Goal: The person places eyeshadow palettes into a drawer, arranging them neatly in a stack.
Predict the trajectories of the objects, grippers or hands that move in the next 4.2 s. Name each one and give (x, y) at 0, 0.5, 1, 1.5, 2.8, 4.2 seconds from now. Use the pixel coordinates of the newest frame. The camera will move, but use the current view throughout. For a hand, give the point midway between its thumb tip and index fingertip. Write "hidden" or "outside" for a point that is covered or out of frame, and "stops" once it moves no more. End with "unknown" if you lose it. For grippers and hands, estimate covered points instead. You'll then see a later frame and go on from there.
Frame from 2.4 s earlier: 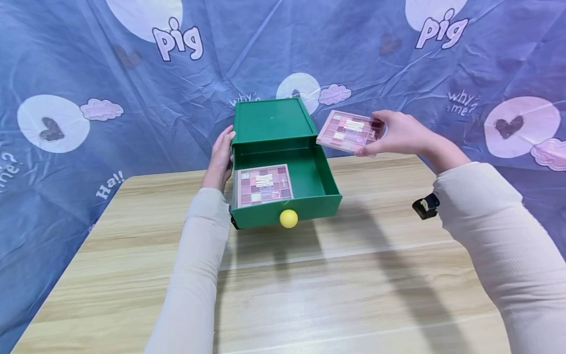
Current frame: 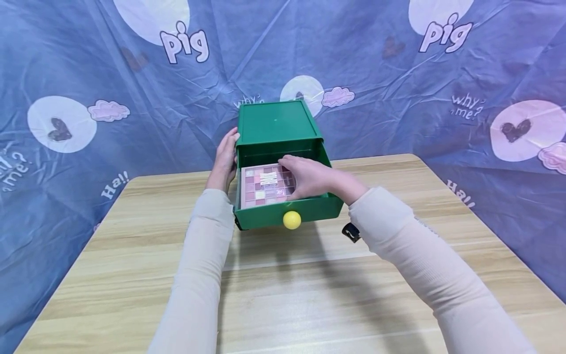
green drawer with yellow knob: (290, 194) (290, 194) (290, 194) (290, 194) (290, 194) (285, 172)
right hand: (284, 182) (284, 179) (287, 169) (312, 178) (294, 236) (289, 194)

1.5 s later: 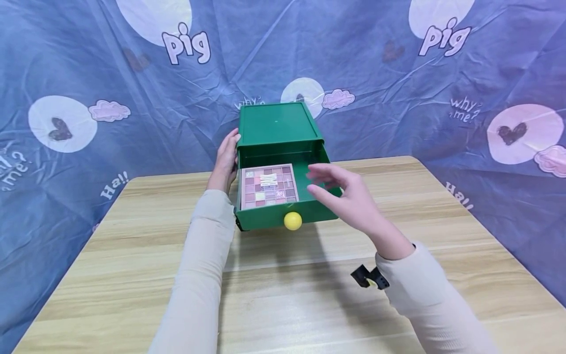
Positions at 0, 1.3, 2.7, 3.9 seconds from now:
green drawer with yellow knob: (291, 195) (291, 195) (285, 173) (281, 157)
right hand: (314, 179) (295, 236) (290, 194) (282, 163)

